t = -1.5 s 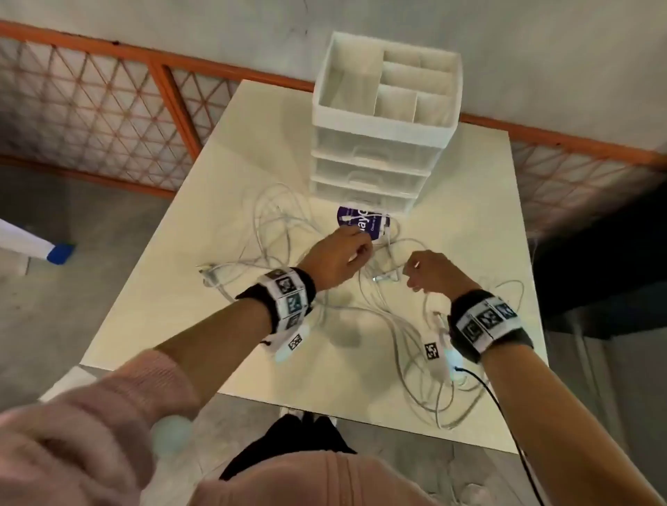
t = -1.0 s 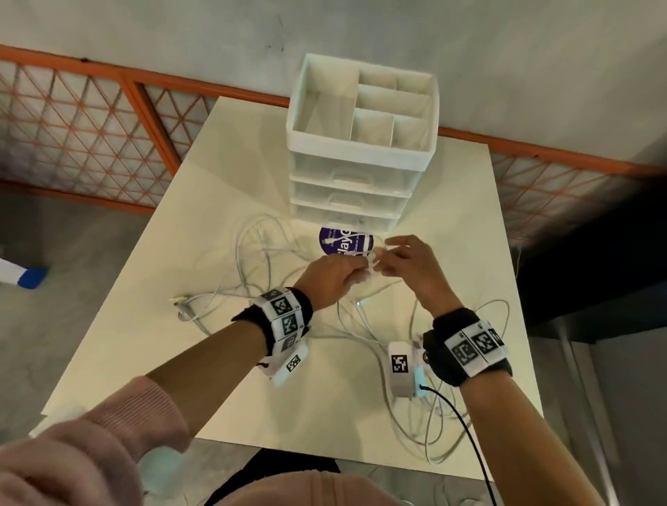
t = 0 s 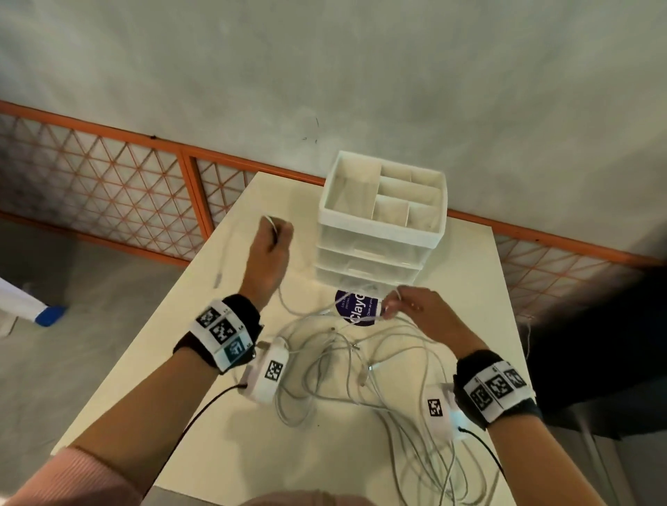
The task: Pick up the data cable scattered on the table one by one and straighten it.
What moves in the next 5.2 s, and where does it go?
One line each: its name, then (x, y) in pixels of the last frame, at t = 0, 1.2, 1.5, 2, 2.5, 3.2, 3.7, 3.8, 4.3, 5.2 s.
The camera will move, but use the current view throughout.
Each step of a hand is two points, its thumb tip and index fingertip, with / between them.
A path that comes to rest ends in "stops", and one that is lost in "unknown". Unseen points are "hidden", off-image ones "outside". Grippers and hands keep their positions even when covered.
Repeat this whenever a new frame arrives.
bunch of white data cables: (333, 318) (375, 341) (371, 345) (376, 355) (367, 356) (337, 373) (315, 370) (309, 363) (288, 366) (321, 358)
left hand: (287, 224)/(289, 234) (273, 271)/(271, 271) (323, 252)/(307, 235) (370, 335)/(370, 301) (310, 325)/(303, 322) (327, 387)/(315, 390) (261, 327)/(265, 352) (253, 335)/(256, 359) (240, 331)/(245, 352) (304, 269)/(314, 294)
right hand: (390, 302)/(384, 309) (443, 251)/(427, 257) (392, 263)/(383, 269) (382, 298)/(375, 308) (423, 325)/(438, 356) (314, 348)/(315, 352) (307, 335)/(308, 345) (321, 321)/(321, 328) (301, 331)/(302, 334) (312, 317)/(316, 313)

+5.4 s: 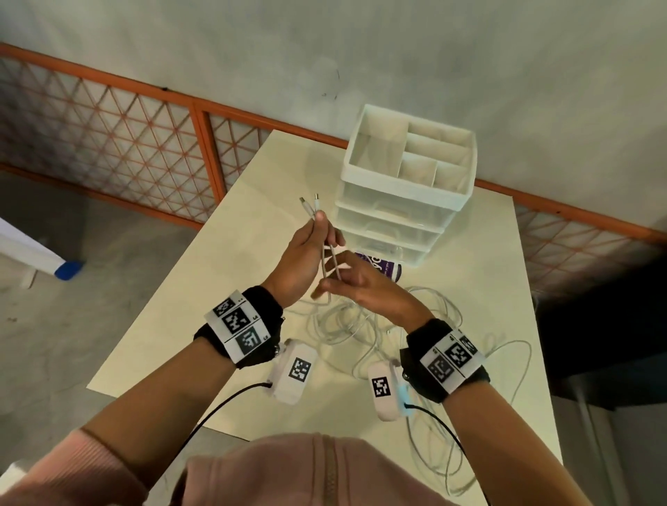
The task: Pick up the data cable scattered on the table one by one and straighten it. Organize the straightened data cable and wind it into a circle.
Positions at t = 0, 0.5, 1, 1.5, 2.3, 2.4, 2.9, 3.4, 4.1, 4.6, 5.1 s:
bunch of white data cables: (342, 313) (375, 312) (380, 310) (382, 320) (378, 316) (376, 314) (336, 338) (324, 344) (335, 312) (324, 297) (337, 314)
left hand: (320, 209)/(330, 241) (354, 262)/(344, 246) (281, 205)/(276, 218) (367, 247)/(365, 259) (362, 293)/(365, 277) (355, 292)/(350, 298) (280, 384)/(261, 377) (313, 291)/(296, 294) (325, 244)/(326, 265) (278, 209)/(286, 232) (348, 271)/(345, 275)
right hand: (321, 283)/(323, 276) (377, 277)/(382, 291) (426, 272)/(424, 287) (383, 244)/(381, 264) (379, 263)/(371, 282) (378, 265)/(369, 284) (335, 384)/(337, 393) (366, 276)/(363, 267) (344, 262)/(346, 270) (338, 290)/(347, 314) (356, 254)/(364, 272)

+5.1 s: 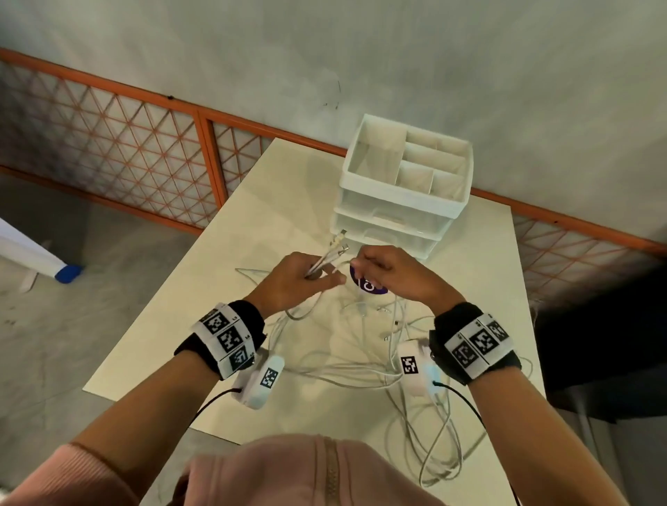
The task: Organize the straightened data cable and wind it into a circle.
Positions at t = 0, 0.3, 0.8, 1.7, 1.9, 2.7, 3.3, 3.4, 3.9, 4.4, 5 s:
bunch of white data cables: (333, 318) (352, 342) (355, 329) (336, 339) (331, 348) (333, 346) (335, 329) (333, 330) (318, 280) (338, 310) (334, 243)
left hand: (344, 276)/(342, 279) (276, 206)/(283, 220) (355, 273)/(359, 270) (302, 284)/(297, 282) (308, 289)/(294, 308) (317, 278)/(305, 279) (338, 250)/(339, 274) (333, 248)/(334, 272) (305, 185)/(310, 213) (338, 286)/(325, 281) (248, 208)/(241, 228)
right hand: (352, 259)/(360, 277) (388, 285)/(396, 306) (361, 265)/(357, 283) (348, 373)/(351, 392) (359, 403)/(365, 409) (344, 281)/(337, 275) (336, 233)/(353, 210) (330, 233)/(350, 201) (306, 296)/(312, 299) (347, 277)/(355, 282) (366, 277)/(375, 285)

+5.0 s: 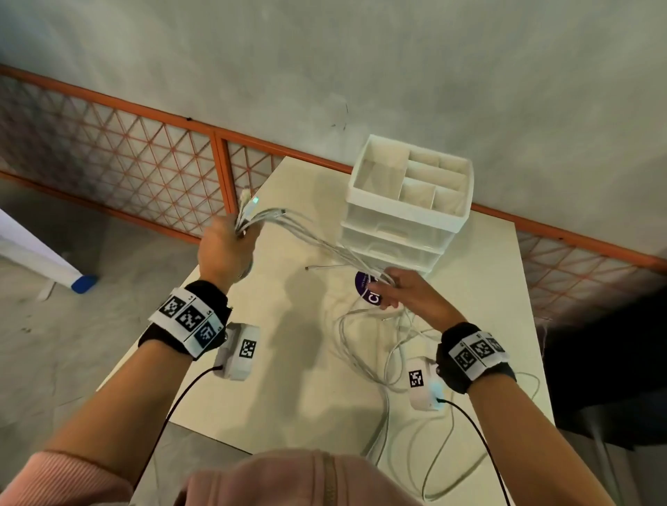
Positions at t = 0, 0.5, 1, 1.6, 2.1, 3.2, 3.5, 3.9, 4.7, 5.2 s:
bunch of white data cables: (339, 254) (355, 303) (345, 235) (363, 300) (357, 252) (300, 347) (289, 342) (314, 345) (348, 328) (350, 320)
left hand: (259, 220)/(251, 238) (349, 281)/(348, 261) (290, 190)/(293, 202) (376, 286)/(380, 266) (317, 217)/(313, 224) (315, 291)/(303, 290) (312, 287)/(294, 293) (332, 262)/(316, 271) (373, 261)/(372, 282) (379, 265)/(384, 290)
right hand: (369, 286)/(378, 294) (351, 253)/(351, 276) (379, 313)/(394, 329) (376, 274)/(373, 289) (406, 322)/(398, 332) (372, 300)/(361, 295) (351, 299)/(349, 285) (354, 267)/(348, 267) (380, 251)/(376, 235) (383, 250)/(376, 235)

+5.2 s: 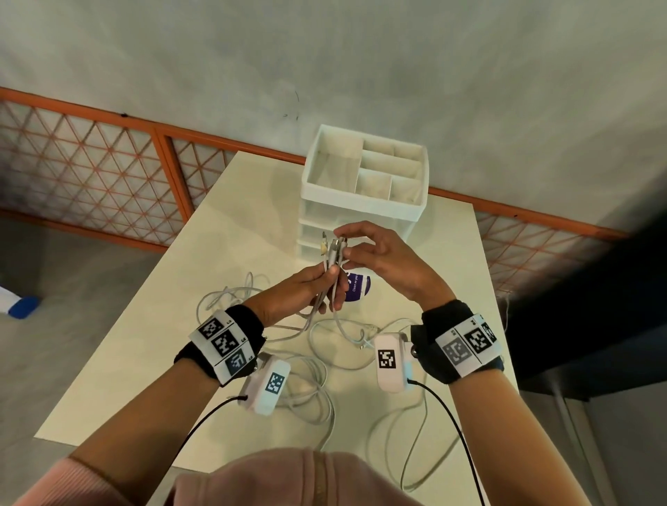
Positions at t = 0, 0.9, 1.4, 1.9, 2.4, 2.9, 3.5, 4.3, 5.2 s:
bunch of white data cables: (313, 326) (314, 318) (318, 320) (300, 289) (315, 319) (286, 293) (293, 348) (293, 346) (331, 300)
left hand: (338, 265)/(345, 290) (340, 264)/(340, 281) (345, 262)/(345, 278) (299, 214)/(303, 237) (350, 283)/(341, 275) (253, 219)/(252, 230) (328, 288)/(328, 283) (338, 289)/(335, 287) (345, 236)/(353, 262)
right hand: (341, 249)/(333, 233) (336, 237)/(339, 234) (332, 238)/(342, 240) (335, 297)/(338, 286) (363, 264)/(360, 279) (403, 302)/(413, 305) (358, 310)/(351, 311) (392, 337)/(381, 332) (341, 273)/(348, 252)

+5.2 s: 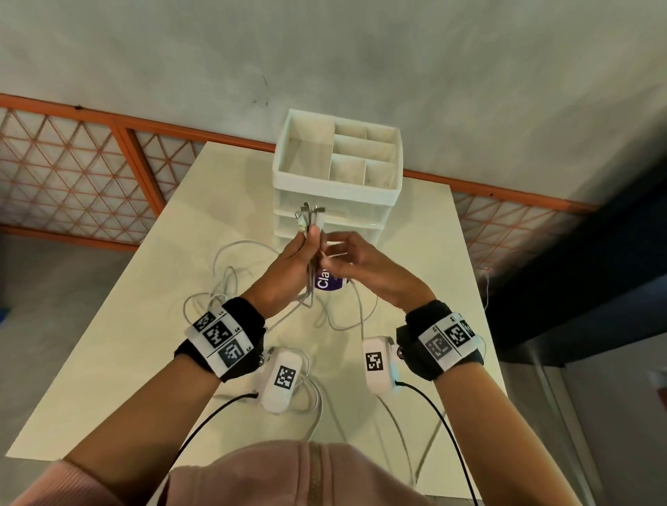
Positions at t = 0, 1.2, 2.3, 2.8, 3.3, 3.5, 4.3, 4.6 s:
bunch of white data cables: (310, 292) (343, 255) (394, 242) (363, 224) (323, 341) (320, 337) (319, 334) (319, 284)
left hand: (319, 226)/(329, 252) (316, 242)/(306, 236) (349, 230)/(346, 223) (302, 226)/(294, 225) (310, 250)/(294, 267) (313, 244)/(303, 268) (341, 259)/(335, 273) (315, 207)/(316, 238)
right hand: (318, 264)/(324, 241) (352, 270)/(371, 275) (386, 267)/(402, 274) (416, 235)/(435, 242) (380, 343)/(369, 318) (345, 249)/(336, 238) (336, 239)/(329, 228) (307, 310)/(299, 306)

